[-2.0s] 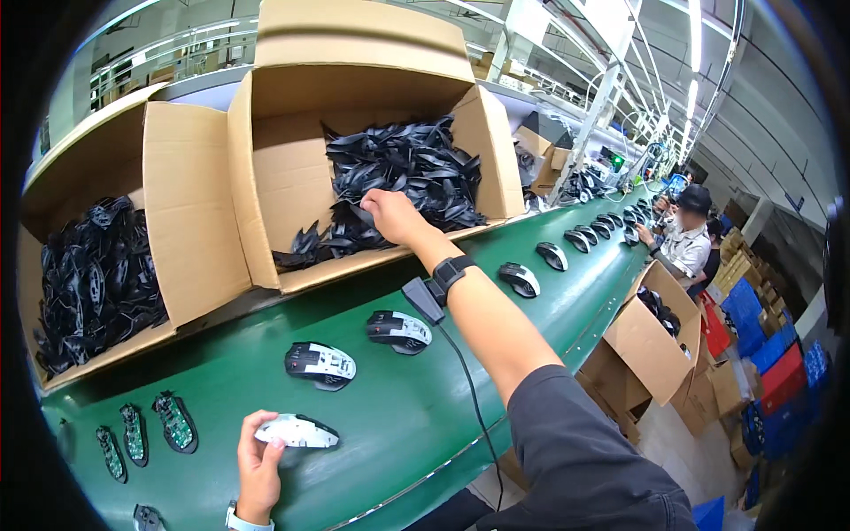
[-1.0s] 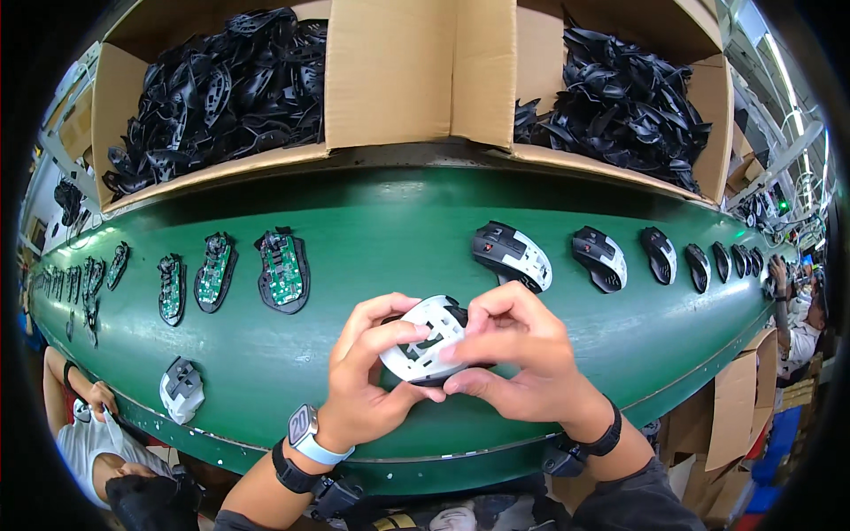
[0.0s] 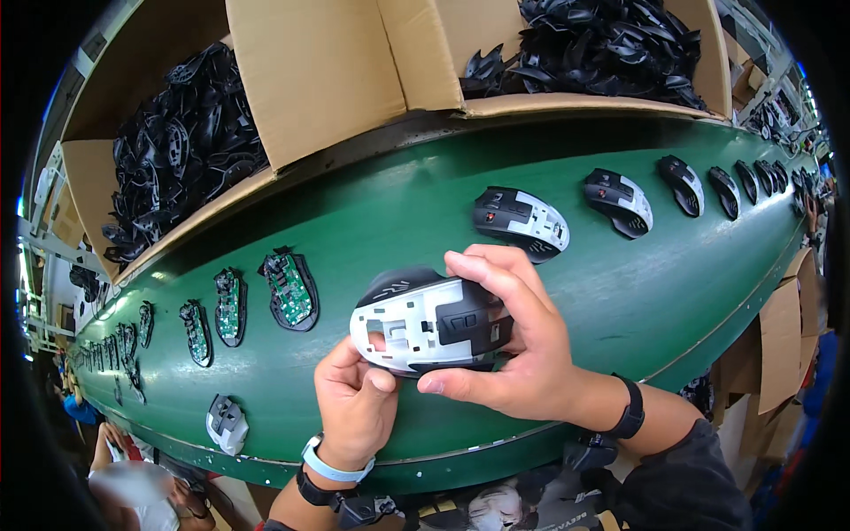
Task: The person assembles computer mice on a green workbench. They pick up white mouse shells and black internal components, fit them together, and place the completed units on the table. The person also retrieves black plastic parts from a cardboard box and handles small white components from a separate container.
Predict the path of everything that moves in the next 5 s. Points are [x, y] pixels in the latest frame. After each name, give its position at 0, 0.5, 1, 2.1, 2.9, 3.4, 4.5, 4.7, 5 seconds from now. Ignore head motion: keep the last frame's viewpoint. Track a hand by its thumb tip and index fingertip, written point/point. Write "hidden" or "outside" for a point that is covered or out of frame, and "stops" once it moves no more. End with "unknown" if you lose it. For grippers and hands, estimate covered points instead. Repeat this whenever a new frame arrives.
white and black mouse shell: [428, 325] [417, 344] [431, 336] hidden hidden hidden hidden hidden hidden
black curved side panel: [449, 365] [429, 388] [443, 374] hidden hidden hidden hidden hidden hidden
left hand: [379, 379]/[380, 339] [346, 372]/[368, 341] [409, 387]/[413, 317] [582, 468]/[571, 455] [416, 450]/[401, 448] [403, 433]/[396, 427] [405, 442]/[395, 437] [407, 444]/[395, 439] [394, 447]/[386, 446]
right hand: [428, 392]/[446, 262] [415, 407]/[435, 262] [444, 399]/[450, 288] [687, 388]/[699, 380] [637, 378]/[639, 365] [690, 351]/[689, 336] [662, 365]/[679, 341] [656, 367]/[675, 341] [654, 365]/[688, 345]

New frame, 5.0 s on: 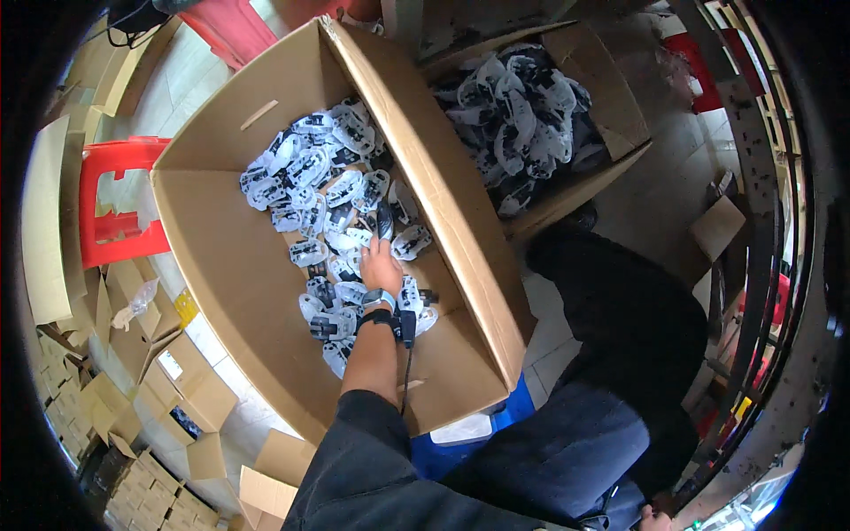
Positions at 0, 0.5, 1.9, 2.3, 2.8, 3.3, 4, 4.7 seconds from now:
bunch of white mouse shells: [376, 236] [385, 245] [376, 320] outside [737, 510] [748, 469] [762, 483] hidden
white and black mouse shell: hidden hidden [332, 277] hidden hidden [762, 482] [732, 503] [753, 466]
left hand: [391, 258]/[387, 245] [407, 273]/[403, 240] [390, 367]/[394, 345] outside outside/[716, 530] [734, 486]/[744, 474] [712, 508]/[757, 482] outside
right hand: [642, 506]/[647, 516] [638, 507]/[643, 520] [625, 514]/[636, 500] unknown

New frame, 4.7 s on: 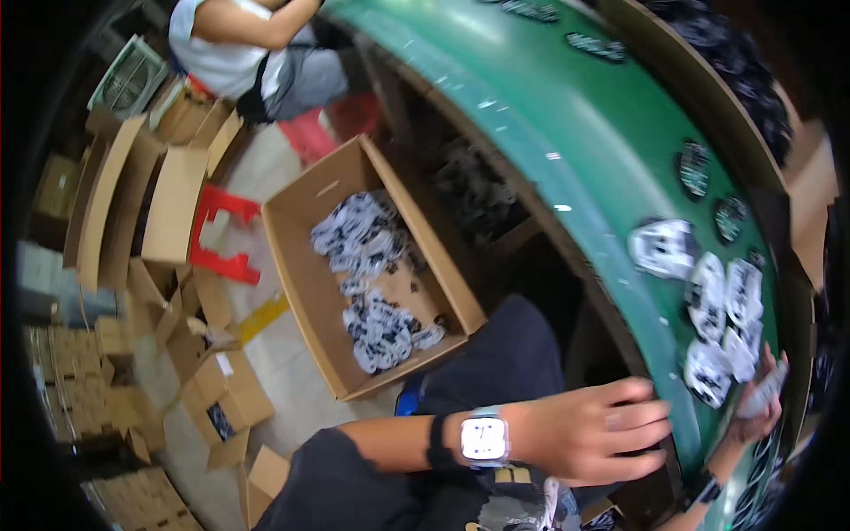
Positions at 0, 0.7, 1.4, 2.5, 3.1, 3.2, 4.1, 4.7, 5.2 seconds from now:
white and black mouse shell: [762, 390] hidden hidden hidden hidden hidden [759, 432] [750, 422] [721, 351]
bunch of small black button pieces: hidden hidden hidden [428, 307] [437, 292] [437, 292] [377, 265] [644, 150] [672, 162]
left hand: [623, 448]/[646, 431] [412, 286]/[396, 263] [438, 314]/[429, 287] [433, 301]/[408, 291] [442, 296]/[432, 285] [441, 297]/[435, 286] [383, 257]/[392, 245] [644, 156]/[647, 134] [724, 349]/[720, 305]
right hand: [776, 402]/[780, 352] [722, 426]/[726, 425] [713, 425]/[715, 425] [710, 413]/[706, 413] [712, 407]/[706, 406] [712, 407]/[706, 406] [768, 434]/[764, 422] [762, 425]/[769, 400] [689, 388]/[748, 297]

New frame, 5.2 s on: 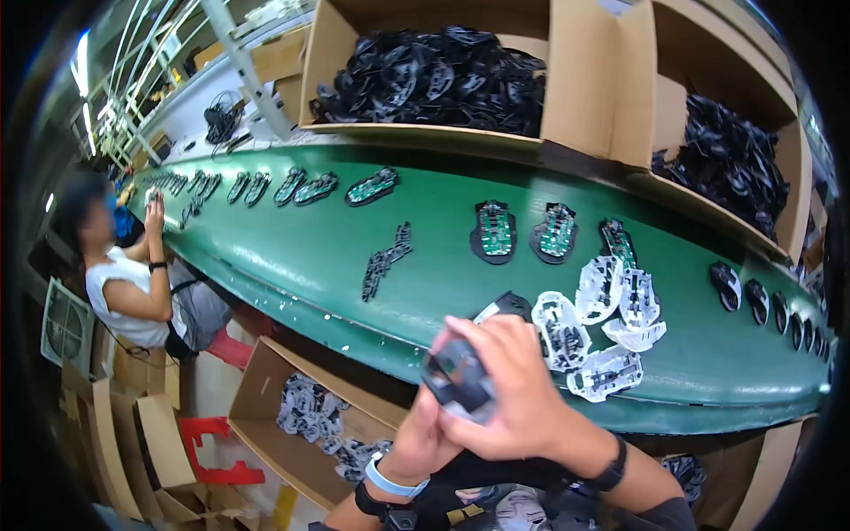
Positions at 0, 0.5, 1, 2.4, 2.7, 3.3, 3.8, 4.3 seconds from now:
white and black mouse shell: [458, 376] [318, 361] [393, 385] [435, 347] [422, 338] [407, 314] [434, 178] [416, 180]
small black button piece: hidden [386, 286] [441, 401] [454, 350] [444, 330] [421, 320] [435, 161] [429, 178]
left hand: [422, 387]/[456, 336] [283, 365]/[310, 330] [376, 393]/[362, 320] [429, 347]/[410, 293] [416, 334]/[396, 288] [406, 326]/[374, 280] [424, 171]/[421, 134] [422, 190]/[413, 142]
right hand: [447, 417]/[456, 320] [385, 298]/[383, 281] [446, 405]/[435, 381] [448, 367]/[463, 334] [450, 348]/[453, 323] [421, 319]/[442, 313] [431, 175]/[460, 178] [426, 191]/[448, 190]

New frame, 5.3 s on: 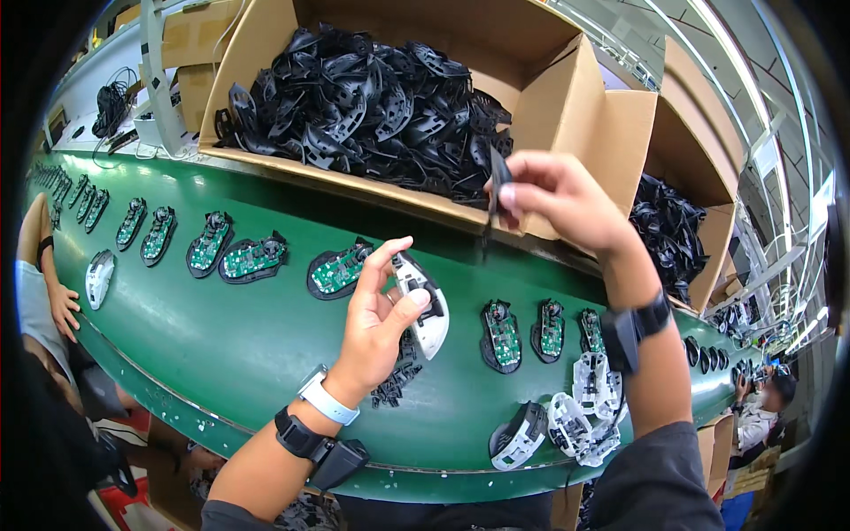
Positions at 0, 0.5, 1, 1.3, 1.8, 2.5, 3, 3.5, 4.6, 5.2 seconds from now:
white and black mouse shell: [421, 303] [429, 316] [419, 312] [417, 309] [431, 315] [513, 383] [603, 385] [563, 350] [576, 369] [601, 370]
small black button piece: [425, 295] [444, 306] [432, 301] [427, 293] hidden hidden hidden hidden hidden hidden
black curved side panel: [494, 199] [495, 315] [464, 352] [475, 335] [460, 312] [532, 406] [614, 394] [570, 334] hidden hidden
black curved side panel: hidden hidden hidden hidden hidden hidden hidden [611, 242] [620, 368] [619, 389]
left hand: [423, 297]/[406, 239] [446, 310]/[421, 251] [433, 301]/[407, 252] [430, 299]/[397, 249] [445, 313]/[409, 261] [542, 407]/[505, 356] [617, 379]/[596, 343] [585, 341]/[568, 306] [594, 356]/[579, 323] [597, 378]/[589, 340]
right hand: [499, 198]/[486, 189] [500, 326]/[497, 260] [484, 353]/[482, 341] [486, 350]/[488, 323] [479, 317]/[469, 318] [525, 427]/[525, 363] [639, 385]/[631, 360] [613, 251]/[614, 244] [606, 403]/[609, 382] [600, 407]/[628, 330]

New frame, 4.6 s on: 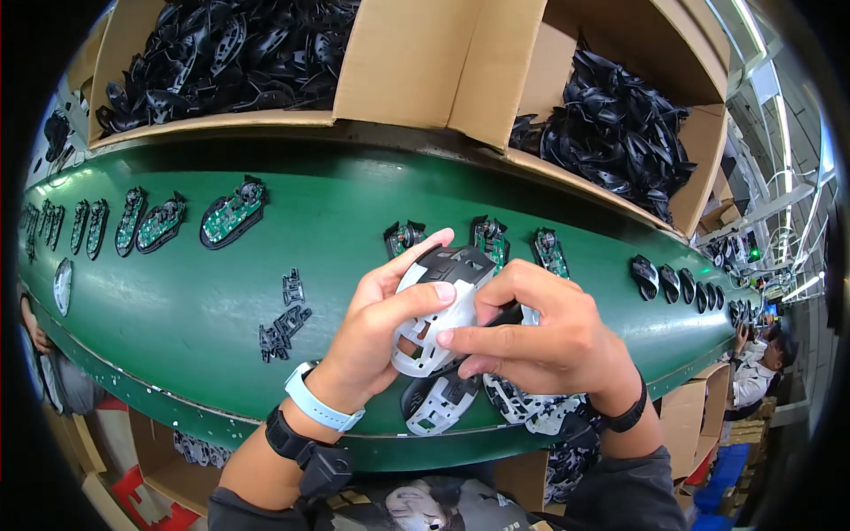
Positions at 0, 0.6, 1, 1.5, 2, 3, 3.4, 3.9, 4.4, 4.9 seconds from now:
bunch of white mouse shells: [531, 396] [531, 396] [531, 396] [531, 396] [592, 355] [566, 377] stops
white and black mouse shell: [438, 308] [474, 313] [493, 326] [540, 356] [609, 259] [592, 268] [615, 274] stops
black curved side panel: [489, 316] [492, 351] [497, 373] hidden hidden hidden hidden hidden hidden hidden
mouse base with green circuit board: [550, 252] [550, 252] [550, 252] [550, 252] [550, 252] [590, 274] [611, 279] stops
white and black mouse shell: [532, 319] [532, 319] [532, 319] [532, 319] [532, 319] [532, 319] [532, 319] [550, 295] [332, 315] [249, 252]
left hand: [444, 290]/[449, 237] [428, 331]/[443, 264] [433, 356]/[440, 273] [493, 401]/[511, 398] [579, 411]/[593, 370] [476, 444]/[493, 420] [341, 403]/[337, 395] [403, 388]/[403, 382] [287, 336]/[313, 226] [222, 231]/[225, 186]
right hand: [467, 371]/[451, 341] [454, 378]/[505, 247] [485, 391]/[550, 275] [547, 377]/[568, 310] [616, 260]/[603, 229] [586, 276]/[588, 248] [630, 278]/[642, 260] [542, 305]/[554, 304] [407, 293]/[362, 306] [345, 288]/[360, 270]

